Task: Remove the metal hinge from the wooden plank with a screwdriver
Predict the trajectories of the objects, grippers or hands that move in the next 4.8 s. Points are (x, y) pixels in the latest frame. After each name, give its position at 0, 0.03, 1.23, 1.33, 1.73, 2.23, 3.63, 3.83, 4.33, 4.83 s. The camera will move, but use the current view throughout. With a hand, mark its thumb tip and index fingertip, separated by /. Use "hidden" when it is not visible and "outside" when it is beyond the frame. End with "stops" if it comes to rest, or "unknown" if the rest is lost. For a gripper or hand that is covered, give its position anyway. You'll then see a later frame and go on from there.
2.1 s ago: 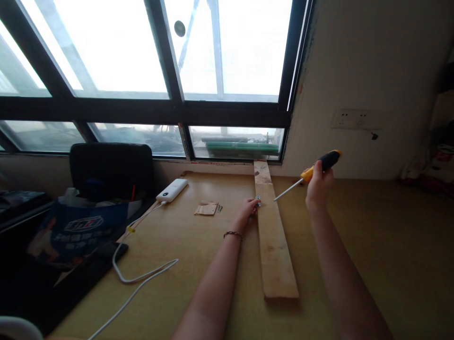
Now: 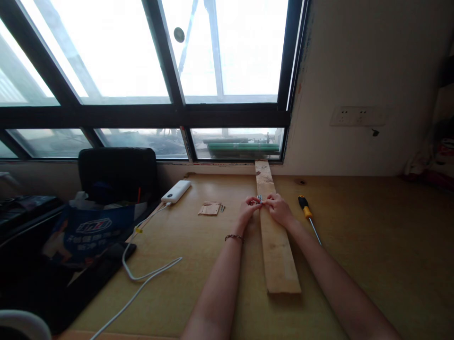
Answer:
left hand: (263, 205)/(260, 204) (263, 205)/(260, 204) (252, 194)/(253, 190) (252, 196)/(256, 194) (261, 198)/(262, 196) (261, 198)/(261, 195) (255, 180)/(253, 184) (244, 201)/(244, 205) (236, 208)/(237, 209) (226, 206)/(218, 204)

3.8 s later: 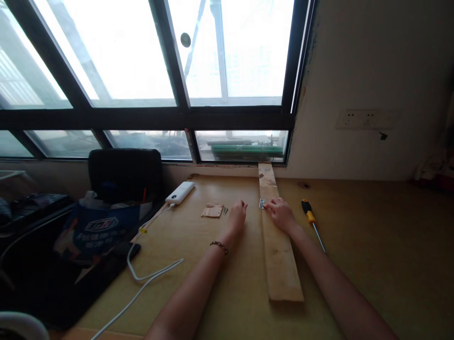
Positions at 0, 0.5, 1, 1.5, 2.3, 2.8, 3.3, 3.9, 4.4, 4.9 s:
small metal hinge: (262, 203) (262, 203) (262, 203) (262, 204) (261, 204) (248, 204) (207, 204) (215, 208) stops
left hand: (247, 204)/(247, 208) (239, 211)/(239, 212) (229, 208)/(221, 206) (257, 208)/(259, 205) (263, 213)/(265, 205) (246, 206)/(246, 205) (209, 206)/(211, 204) (216, 211)/(215, 211) stops
right hand: (270, 207)/(265, 207) (272, 209)/(265, 207) (271, 208)/(265, 207) (270, 208)/(265, 207) (274, 202)/(266, 198) unknown

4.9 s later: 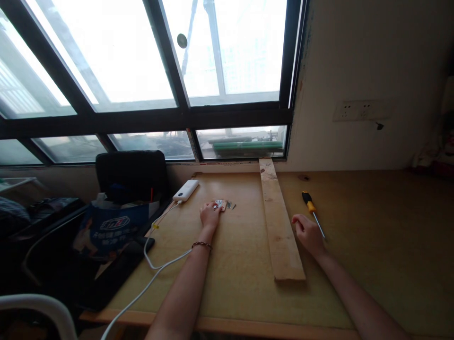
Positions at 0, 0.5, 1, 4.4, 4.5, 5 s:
long wooden plank: (279, 223) (279, 223) (279, 223) hidden (187, 216) (184, 217)
right hand: (299, 223)/(293, 224) (299, 224)/(293, 224) (300, 224)/(294, 224) (296, 219)/(294, 217) (301, 217)/(299, 215) (313, 216)/(315, 215)

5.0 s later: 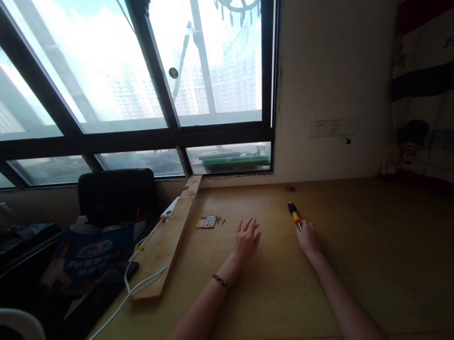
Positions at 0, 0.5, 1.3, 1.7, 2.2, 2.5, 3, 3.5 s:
black and yellow screwdriver: (297, 218) (282, 215) (261, 223) (267, 230) (257, 225) (236, 220) (228, 221) (227, 221)
left hand: (257, 234)/(258, 221) (251, 236)/(257, 223) (256, 236)/(251, 230) (266, 241)/(265, 246) (258, 240)/(252, 240) (238, 231)/(232, 232) (231, 232)/(225, 231) (231, 231)/(224, 230)
right hand: (298, 227)/(300, 225) (290, 225)/(285, 222) (284, 225)/(290, 213) (265, 237)/(263, 240) (270, 231)/(268, 233) (274, 229)/(273, 232) stops

